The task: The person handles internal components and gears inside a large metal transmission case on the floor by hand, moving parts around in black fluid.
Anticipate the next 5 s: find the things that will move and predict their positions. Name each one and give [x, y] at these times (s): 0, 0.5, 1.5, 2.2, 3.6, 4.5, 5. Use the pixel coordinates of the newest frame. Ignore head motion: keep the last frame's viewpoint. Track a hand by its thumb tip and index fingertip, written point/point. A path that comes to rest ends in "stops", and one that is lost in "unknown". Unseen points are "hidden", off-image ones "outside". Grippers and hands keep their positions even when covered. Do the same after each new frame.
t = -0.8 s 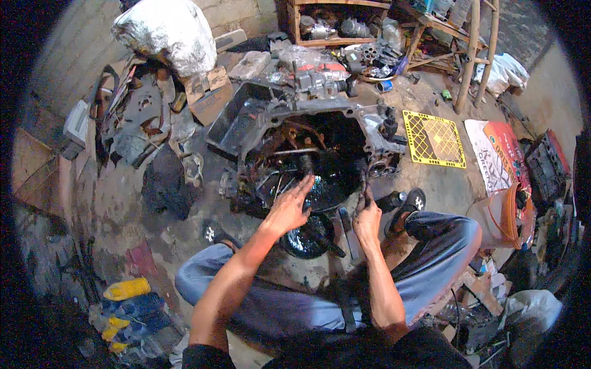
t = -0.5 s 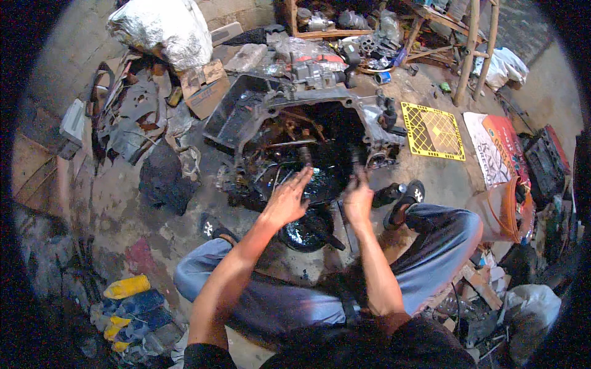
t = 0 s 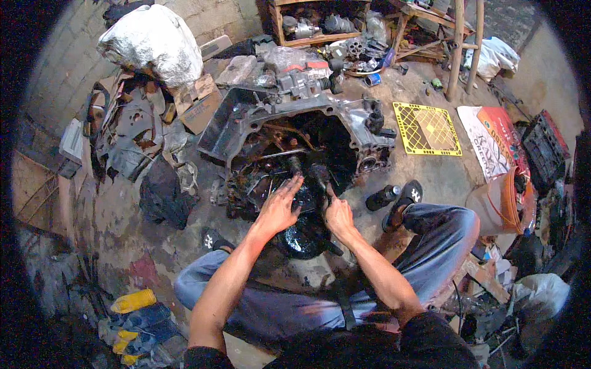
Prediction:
black oily cleaning brush: [322, 180] [305, 170] [306, 190] [325, 174] [280, 180] [312, 175] [317, 179]
left hand: [299, 208]/[301, 178] [297, 207]/[299, 178] [303, 203]/[303, 175] [277, 209]/[270, 183] [272, 216]/[266, 198] [304, 207]/[301, 180] [293, 205]/[299, 178]
right hand: [328, 200]/[330, 181] [314, 189]/[316, 169] [304, 190]/[301, 195] [330, 193]/[327, 182] [291, 198]/[289, 190] [318, 199]/[320, 176] [311, 186]/[309, 188]

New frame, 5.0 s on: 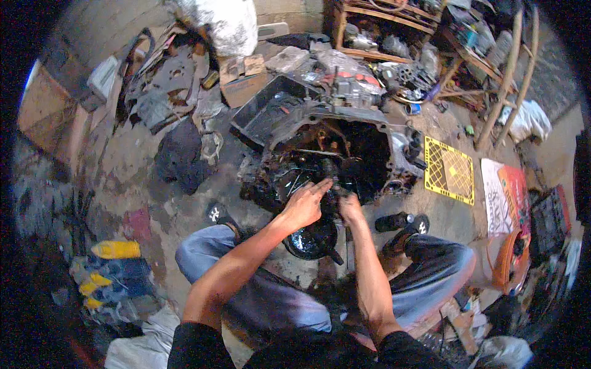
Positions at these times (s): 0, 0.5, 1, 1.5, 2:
black oily cleaning brush: [343, 187] [352, 171] [341, 188] [363, 177] [357, 180]
right hand: [336, 192]/[332, 193] [344, 184]/[350, 186] [337, 184]/[331, 184] [356, 188]/[358, 188] [355, 184]/[349, 185]

